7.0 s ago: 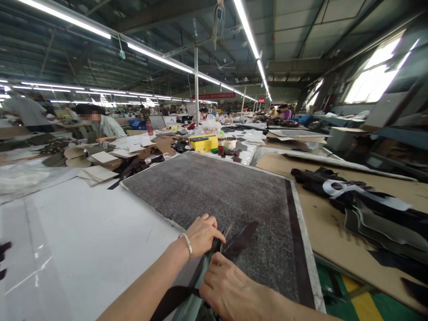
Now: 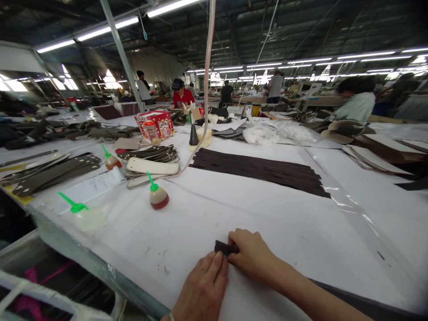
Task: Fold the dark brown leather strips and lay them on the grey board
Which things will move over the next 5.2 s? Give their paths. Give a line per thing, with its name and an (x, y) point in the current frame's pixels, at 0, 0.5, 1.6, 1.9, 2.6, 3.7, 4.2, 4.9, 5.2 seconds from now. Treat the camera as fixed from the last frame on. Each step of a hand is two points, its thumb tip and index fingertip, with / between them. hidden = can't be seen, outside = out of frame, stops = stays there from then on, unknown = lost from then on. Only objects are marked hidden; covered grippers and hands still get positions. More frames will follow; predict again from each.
dark brown leather strip: (338, 295) (329, 287) (322, 286) (320, 284) (329, 288) (386, 304) (406, 315) outside outside
left hand: (223, 277)/(229, 260) (223, 274)/(225, 255) (222, 270)/(222, 253) (221, 270)/(222, 253) (213, 263)/(222, 256) (215, 257)/(240, 252) (250, 271)/(269, 260) (250, 281)/(276, 269) (245, 280)/(273, 269)
right hand: (236, 254)/(233, 252) (233, 250)/(225, 248) (231, 254)/(219, 249) (228, 259)/(219, 250) (237, 253)/(225, 248) (270, 271)/(262, 270) (282, 276)/(281, 283) (328, 298)/(326, 307) (340, 307)/(332, 310)

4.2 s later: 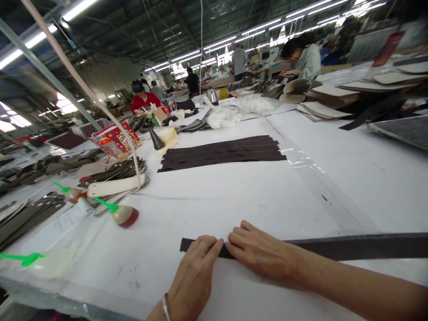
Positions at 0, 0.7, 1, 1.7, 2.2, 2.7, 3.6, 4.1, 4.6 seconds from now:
dark brown leather strip: (314, 249) (335, 251) (341, 251) (310, 258) (250, 257) (265, 262) (291, 273) (297, 277) (305, 278)
left hand: (206, 257)/(223, 240) (210, 265)/(231, 245) (206, 266)/(228, 246) (217, 262)/(230, 244) (217, 265)/(236, 244) (216, 267)/(245, 246) (276, 264)/(290, 257) (280, 275)/(301, 265) (279, 278)/(304, 264)
right hand: (236, 250)/(237, 256) (273, 254)/(273, 262) (281, 258)/(278, 263) (243, 255)/(243, 258) (269, 260)/(268, 266) (294, 265)/(292, 274) (322, 278)/(310, 273) (326, 293)/(313, 274) (343, 288)/(345, 298)

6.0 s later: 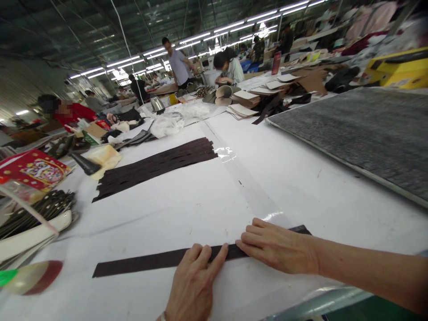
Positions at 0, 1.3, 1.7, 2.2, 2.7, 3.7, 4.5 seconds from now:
dark brown leather strip: (215, 253) (202, 258) (204, 257) (211, 258) (219, 258) (229, 263) (238, 272)
left hand: (203, 269)/(227, 243) (240, 264)/(261, 242) (239, 264)/(263, 240) (249, 264)/(276, 239) (257, 262)/(285, 239) (279, 261)/(300, 243) (291, 266)/(304, 247)
right hand: (250, 251)/(241, 249) (284, 246)/(280, 247) (288, 248)/(284, 247) (303, 248)/(296, 247) (318, 248)/(309, 246) (346, 253)/(320, 243) (369, 258)/(327, 240)

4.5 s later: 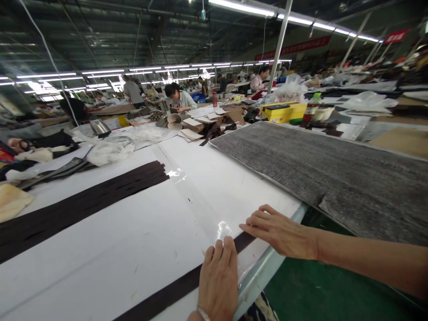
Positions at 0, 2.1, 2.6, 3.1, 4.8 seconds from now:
dark brown leather strip: (182, 287) (191, 282) (129, 281) (95, 236) hidden
left hand: (225, 260)/(232, 240) outside outside outside unknown

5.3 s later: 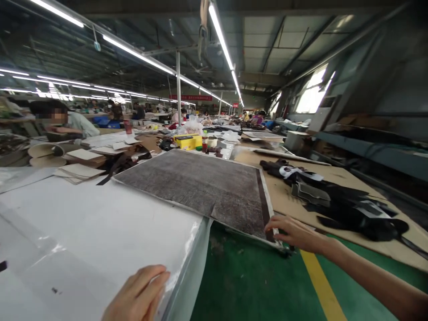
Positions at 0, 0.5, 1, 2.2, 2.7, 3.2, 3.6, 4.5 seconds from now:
dark brown leather strip: (263, 198) (265, 198) (266, 198) (265, 200) (311, 159) (314, 159) (233, 210) hidden
left hand: (158, 290)/(171, 274) (250, 252)/(260, 252) (267, 253)/(276, 251) (281, 264)/(282, 245) (281, 267)/(279, 246) (268, 239)/(270, 235) (145, 249)/(149, 249) unknown
right hand: (274, 235)/(265, 233) (279, 242)/(280, 244) (278, 237)/(281, 242) (295, 179)/(293, 182) (380, 146)/(366, 145) (327, 124)/(313, 125) (156, 219)/(159, 223) unknown

